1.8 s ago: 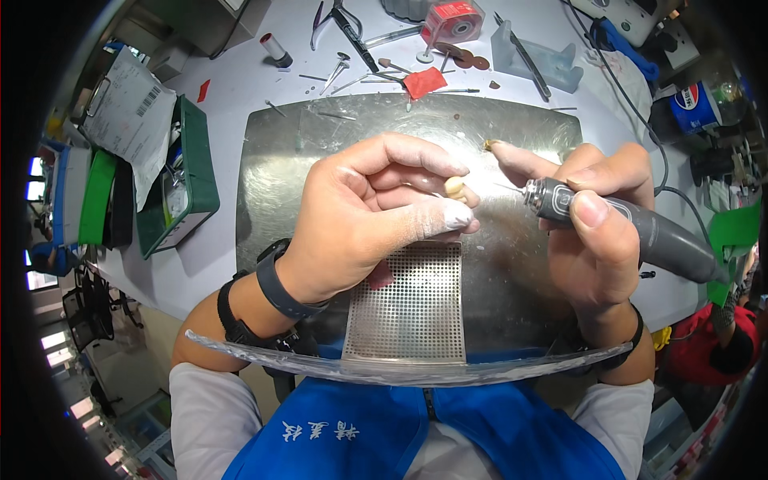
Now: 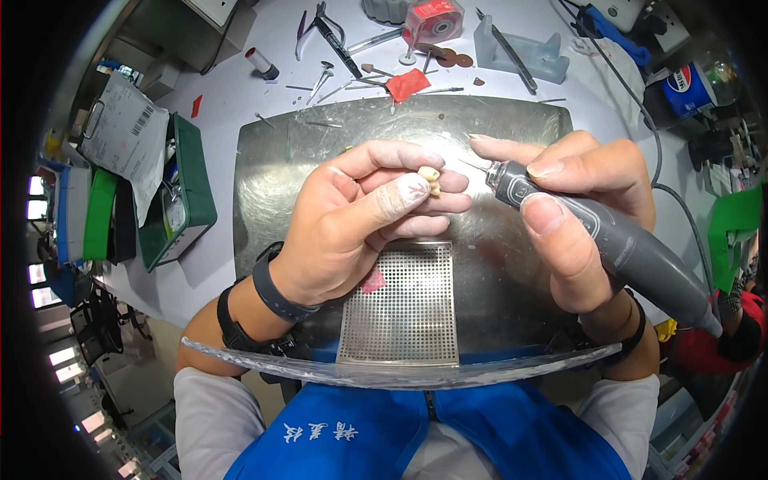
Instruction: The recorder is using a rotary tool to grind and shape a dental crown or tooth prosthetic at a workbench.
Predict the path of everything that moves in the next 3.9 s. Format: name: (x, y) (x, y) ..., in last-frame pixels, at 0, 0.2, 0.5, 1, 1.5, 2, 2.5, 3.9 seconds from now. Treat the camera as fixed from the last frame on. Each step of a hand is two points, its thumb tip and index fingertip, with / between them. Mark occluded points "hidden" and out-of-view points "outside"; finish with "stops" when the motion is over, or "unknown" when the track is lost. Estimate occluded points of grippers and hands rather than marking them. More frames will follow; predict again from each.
gray rotary handpiece: (612, 240) (611, 240) (607, 244) (610, 245) (618, 264) (620, 266) (605, 263) (600, 260)
ivory dental bridge: (430, 180) (433, 178) (429, 180) (430, 182) (440, 196) (446, 196) (450, 197) (453, 200)
thin metal grinding bur: (473, 166) (470, 166) (465, 175) (468, 171) (469, 200) (470, 199) (463, 200) hidden
left hand: (415, 175)/(433, 150) (411, 180)/(432, 154) (411, 185)/(428, 151) (407, 184)/(432, 152) (418, 198)/(442, 172) (424, 202)/(441, 168) (430, 205)/(446, 175) (433, 205)/(446, 179)
right hand: (543, 214)/(549, 172) (541, 218)/(547, 171) (531, 225)/(540, 180) (538, 220)/(545, 175) (529, 242)/(540, 208) (529, 233)/(539, 211) (513, 222)/(521, 204) (511, 218)/(522, 206)

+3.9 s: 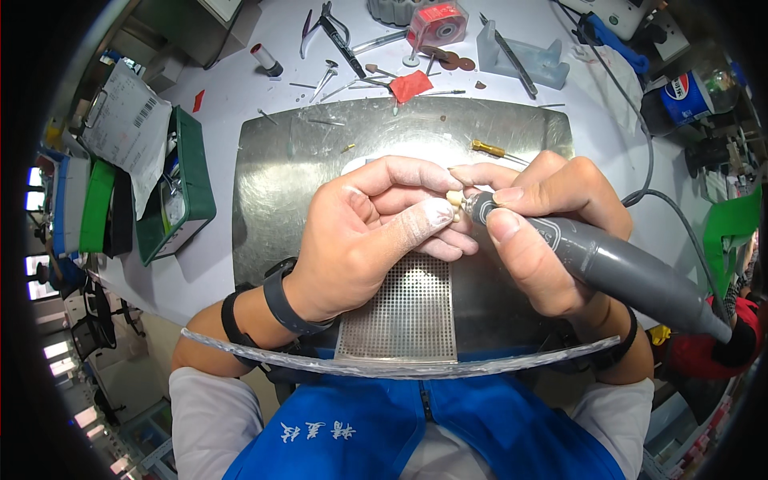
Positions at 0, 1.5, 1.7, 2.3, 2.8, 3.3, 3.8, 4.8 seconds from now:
gray rotary handpiece: (598, 259) (623, 187) (609, 142) (549, 234) (538, 236) (565, 168) (553, 169) (604, 134)
ivory dental bridge: (455, 200) (404, 132) (401, 129) hidden hidden (401, 136) stops
left hand: (436, 204)/(448, 179) (390, 152)/(393, 117) (382, 133)/(394, 120) (436, 194)/(468, 162) (444, 196)/(481, 169) (375, 113)/(395, 94) (404, 133)/(430, 100) (319, 60)/(333, 50)
right hand: (513, 218)/(523, 206) (556, 141)/(562, 154) (558, 115)/(550, 129) (509, 236)/(485, 195) (508, 239)/(486, 216) (588, 177)/(559, 149) (567, 166)/(536, 150) (581, 104)/(565, 102)

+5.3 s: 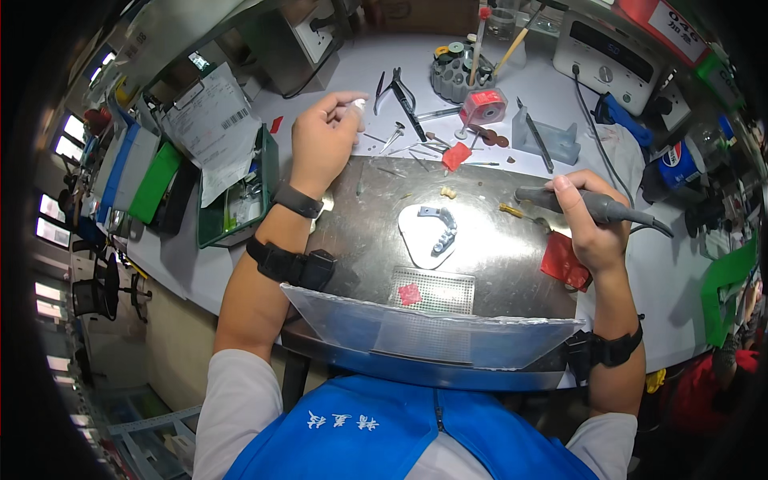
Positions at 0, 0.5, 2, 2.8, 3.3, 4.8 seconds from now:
gray rotary handpiece: (582, 204) (581, 206) (579, 213) (580, 213) (581, 216) (603, 161)
thin metal grinding bur: hidden (307, 125) hidden hidden hidden (329, 131)
small folded red articulating paper: (456, 155) (456, 155) (456, 155) (430, 141) (422, 129) (422, 129)
left hand: (357, 107)/(365, 100) (297, 102)/(316, 100) (426, 149)/(426, 139) (415, 118)/(415, 109) (414, 121)/(416, 115) (351, 137)/(358, 123)
right hand: (560, 182)/(559, 193) (562, 184)/(561, 193) (549, 198)/(556, 199) (544, 199)/(554, 201) (545, 199)/(555, 202) (631, 153)/(597, 132)

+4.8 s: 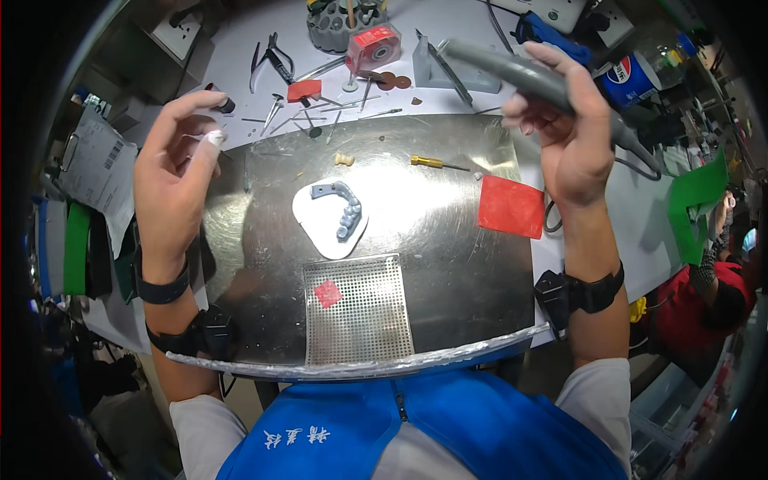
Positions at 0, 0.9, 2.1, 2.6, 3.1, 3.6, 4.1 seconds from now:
gray rotary handpiece: (540, 86) (502, 133) (482, 191) (516, 191) (518, 126) (510, 133) (496, 126)
left hand: (218, 133)/(222, 113) (239, 150)/(246, 138) (294, 159)/(296, 152) (360, 160)/(371, 146) (386, 153)/(396, 130) (394, 157)/(404, 136) (399, 157)/(403, 135)
right hand: (578, 72)/(526, 53) (499, 130)/(492, 99) (425, 200)/(389, 175) (491, 190)/(476, 162) (524, 124)/(485, 117) (529, 132)/(509, 114) (514, 116)/(487, 109)

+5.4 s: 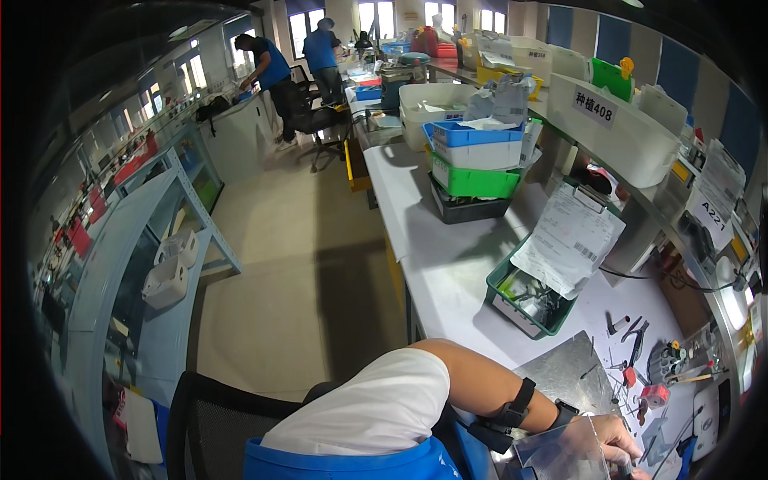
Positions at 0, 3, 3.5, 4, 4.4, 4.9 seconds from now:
gray rotary handpiece: (629, 473) outside outside outside (634, 471) outside
left hand: (616, 462)/(635, 453) (308, 404)/(307, 403) (315, 405)/(314, 403) (333, 406)/(333, 402) (359, 416)/(354, 406) (532, 343)/(534, 337)
right hand: (640, 475)/(627, 461) (634, 478)/(630, 474) (639, 475)/(633, 471) (632, 474)/(625, 472) (649, 444)/(649, 437) (647, 472)/(649, 468)

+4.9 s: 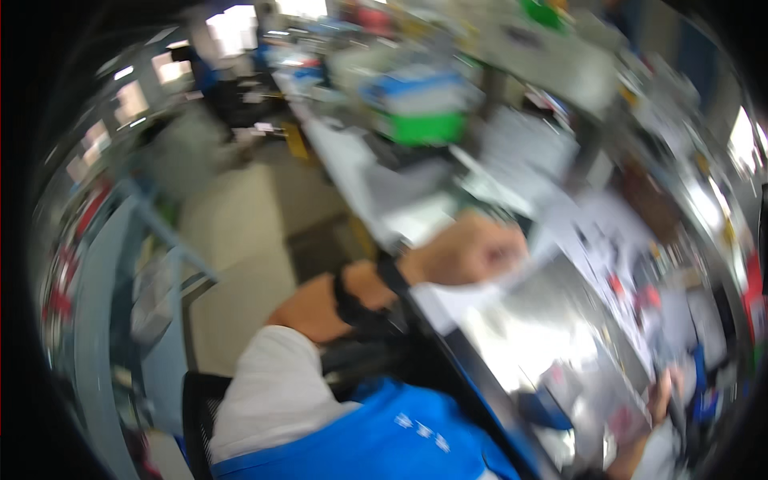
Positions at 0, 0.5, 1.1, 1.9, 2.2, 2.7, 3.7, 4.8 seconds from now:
gray rotary handpiece: (674, 410) (669, 409) (659, 395) (654, 387) (654, 391) stops
ivory dental bridge: (604, 336) (604, 336) (606, 333) (613, 345) (612, 344) hidden hidden (607, 355)
thin metal grinding bur: hidden hidden hidden (637, 340) (634, 347) (633, 345) (632, 345) (624, 355)
left hand: (514, 263)/(514, 258) (603, 320)/(610, 315) (600, 328)/(609, 327) (611, 337)/(622, 343) (608, 337)/(621, 340) (608, 331)/(612, 338) (603, 350)/(610, 345) (605, 357)/(611, 352)
right hand: (659, 384)/(660, 380) (656, 384)/(663, 385) (653, 371)/(646, 364) (645, 373)/(650, 360) (642, 377)/(649, 365) (639, 375)/(649, 363) (640, 376)/(647, 362) (633, 379)/(638, 370)

